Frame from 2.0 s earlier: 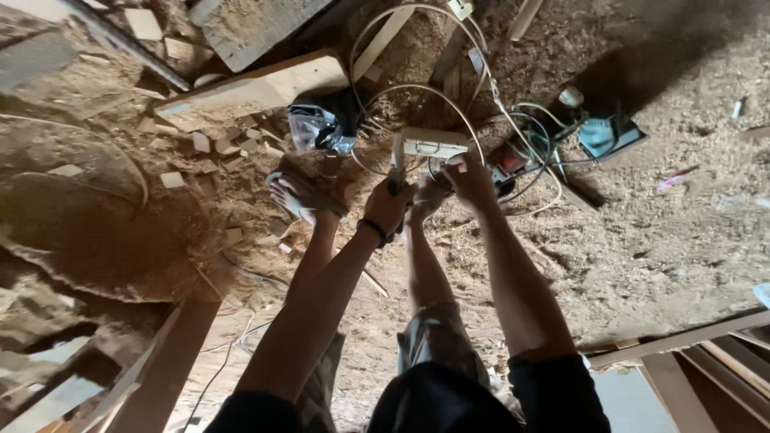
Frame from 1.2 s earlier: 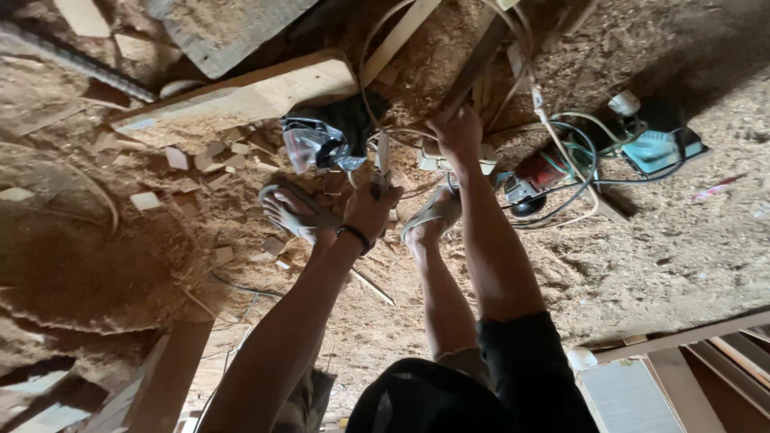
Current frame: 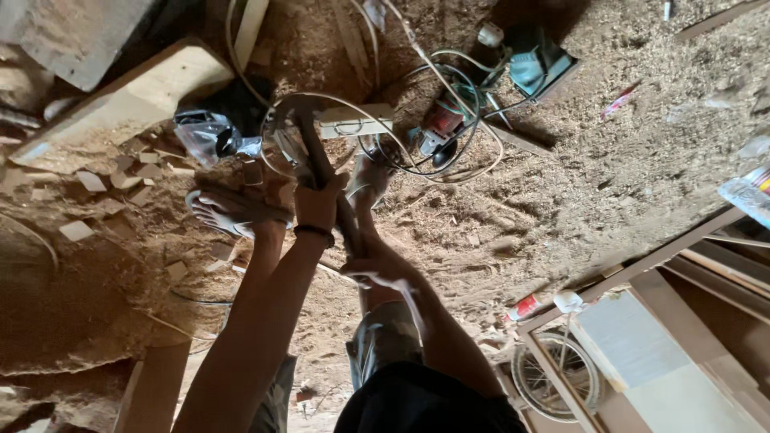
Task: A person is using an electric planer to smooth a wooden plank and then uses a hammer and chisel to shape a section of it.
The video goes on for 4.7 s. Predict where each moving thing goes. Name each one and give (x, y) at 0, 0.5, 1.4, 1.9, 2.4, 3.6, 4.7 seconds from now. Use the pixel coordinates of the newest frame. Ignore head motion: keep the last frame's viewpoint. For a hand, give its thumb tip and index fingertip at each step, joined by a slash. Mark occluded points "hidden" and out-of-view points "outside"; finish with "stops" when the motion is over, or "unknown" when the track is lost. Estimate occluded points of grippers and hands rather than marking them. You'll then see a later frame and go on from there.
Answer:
claw hammer with wooden handle: (328, 178) (361, 201) outside hidden hidden hidden hidden
metal pliers with dark handles: (297, 159) (332, 183) (354, 425) hidden hidden hidden outside
left hand: (351, 180)/(328, 181) (377, 214)/(346, 202) outside/(462, 425) unknown
right hand: (341, 277)/(348, 262) (343, 286)/(361, 277) outside outside outside unknown

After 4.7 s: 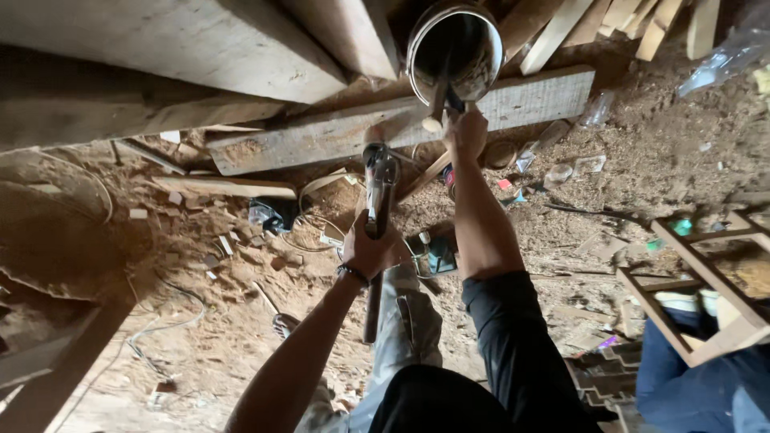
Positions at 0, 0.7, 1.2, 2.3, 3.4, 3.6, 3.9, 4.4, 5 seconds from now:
claw hammer with wooden handle: (380, 235) (216, 401) outside outside outside outside outside outside outside
metal pliers with dark handles: (374, 198) (181, 362) outside outside outside outside outside outside outside
blue-handled chisel: (450, 94) (246, 339) outside outside outside outside outside outside outside
left hand: (399, 240)/(380, 222) (238, 411)/(224, 390) outside outside outside outside outside outside outside
right hand: (449, 109)/(462, 103) (355, 339)/(355, 337) outside outside outside outside outside outside outside

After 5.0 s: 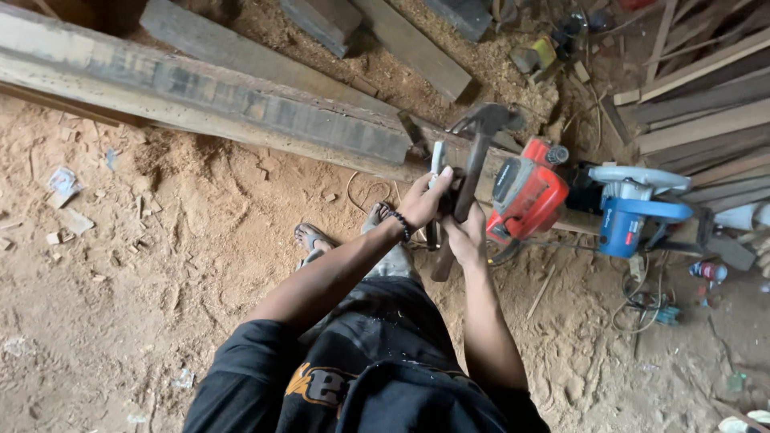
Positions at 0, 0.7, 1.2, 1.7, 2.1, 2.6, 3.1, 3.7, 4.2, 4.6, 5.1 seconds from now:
claw hammer with wooden handle: (467, 186) (483, 169) (490, 138) (389, 101) (325, 99) (358, 105) (352, 104) outside outside outside outside
metal pliers with dark handles: (436, 171) (474, 164) (468, 168) (435, 151) stops
blue-handled chisel: (416, 138) (420, 149) (441, 127) outside outside (221, 2) outside outside outside (248, 5) outside
left hand: (460, 172)/(457, 189) (445, 191)/(447, 189) (456, 130)/(454, 109) outside outside outside/(222, 9) outside/(227, 2) outside (279, 2)/(263, 5) (271, 1)/(263, 0) outside
right hand: (445, 219)/(447, 204) (468, 189)/(485, 189) (475, 164)/(484, 163) (369, 96)/(384, 99) (306, 99)/(319, 109) (338, 109)/(351, 112) (332, 109)/(345, 110) outside outside outside outside

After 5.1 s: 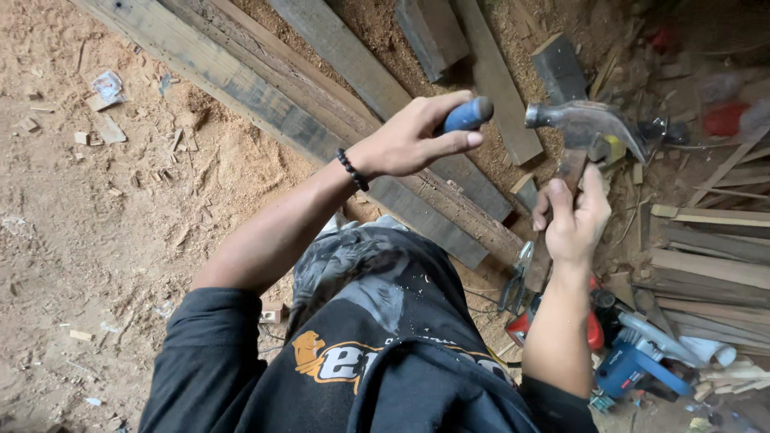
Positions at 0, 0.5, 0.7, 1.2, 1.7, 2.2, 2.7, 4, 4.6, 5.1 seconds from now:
claw hammer with wooden handle: (563, 186) (541, 201) (542, 201) (646, 171) (577, 152) (574, 227) (558, 236) (542, 258) (560, 253) (565, 249)
blue-handled chisel: (455, 120) (457, 134) (456, 134) (461, 127) (452, 126) (441, 181) (450, 190) (446, 184) (456, 214) (445, 191)
left hand: (483, 144)/(474, 135) (480, 159)/(474, 153) (477, 159)/(471, 153) (480, 154)/(465, 149) (471, 150)/(462, 149) (476, 212)/(485, 194) (495, 220)/(491, 201) (487, 210)/(476, 193) (494, 246)/(491, 226) (491, 224)/(486, 204)
right hand: (561, 182)/(556, 181) (539, 195)/(538, 182) (540, 198)/(542, 181) (641, 173)/(658, 153) (566, 163)/(579, 130) (580, 224)/(581, 210) (564, 233)/(560, 218) (553, 250)/(544, 249) (565, 250)/(556, 242) (569, 251)/(563, 239)

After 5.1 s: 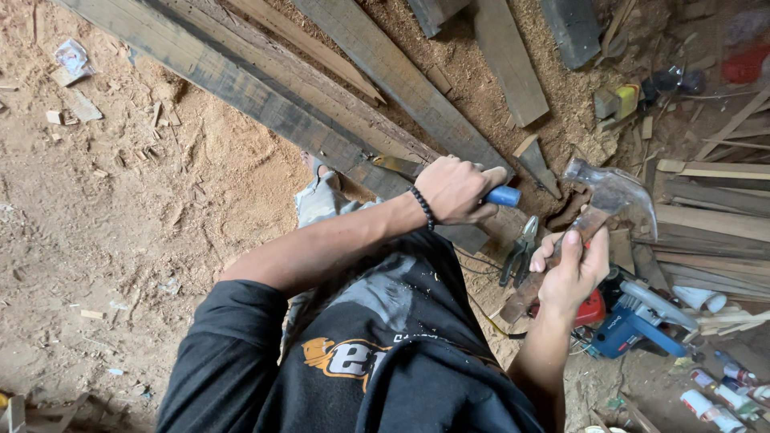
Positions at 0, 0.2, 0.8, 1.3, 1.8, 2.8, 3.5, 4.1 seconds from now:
claw hammer with wooden handle: (575, 238) (587, 239) (569, 233) (599, 249) (579, 232) (542, 215) (531, 222) (526, 217)
blue-handled chisel: (448, 179) (448, 175) (446, 160) (443, 162) (483, 118) (386, 134) (427, 92) (423, 92)
left hand: (497, 215)/(491, 192) (499, 206)/(494, 183) (497, 187)/(489, 165) (491, 189)/(483, 169) (518, 134)/(511, 121) (408, 163)/(406, 144) (479, 101)/(432, 104) (475, 99)/(429, 103)
right hand: (579, 241)/(573, 226) (596, 240)/(590, 223) (572, 230)/(562, 237) (582, 231)/(570, 241) (587, 230)/(582, 218) (544, 216)/(547, 197) (529, 215)/(531, 228) (521, 210)/(525, 222)

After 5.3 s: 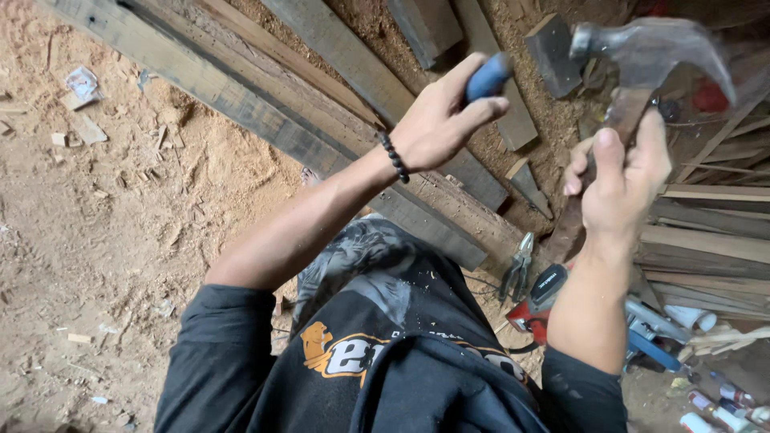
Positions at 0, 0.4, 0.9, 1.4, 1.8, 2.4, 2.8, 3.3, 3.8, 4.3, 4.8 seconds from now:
claw hammer with wooden handle: (611, 138) (551, 141) (523, 121) (471, 21) (454, 12) (549, 70) outside (450, 14) (527, 68) (524, 132) (491, 154)
blue-handled chisel: (469, 94) (381, 86) (380, 90) (382, 92) (378, 92) (366, 94) (368, 94) (368, 96) (341, 107) (305, 104) (322, 157)
left hand: (499, 107)/(493, 95) (426, 66)/(410, 64) (419, 69)/(405, 74) (417, 75)/(405, 66) (412, 75)/(399, 67) (403, 75)/(384, 87) (401, 75)/(384, 83) (397, 76)/(384, 85) (355, 68)/(346, 80) (288, 62)/(287, 71) (383, 185)/(377, 165)
right hand: (604, 136)/(612, 140) (540, 143)/(542, 145) (511, 121)/(510, 108) (470, 29)/outside (471, 12)/outside outside outside/(472, 9) (447, 41)/(441, 3) (514, 69)/(503, 50) (512, 131)/(506, 112) (483, 160)/(478, 143)

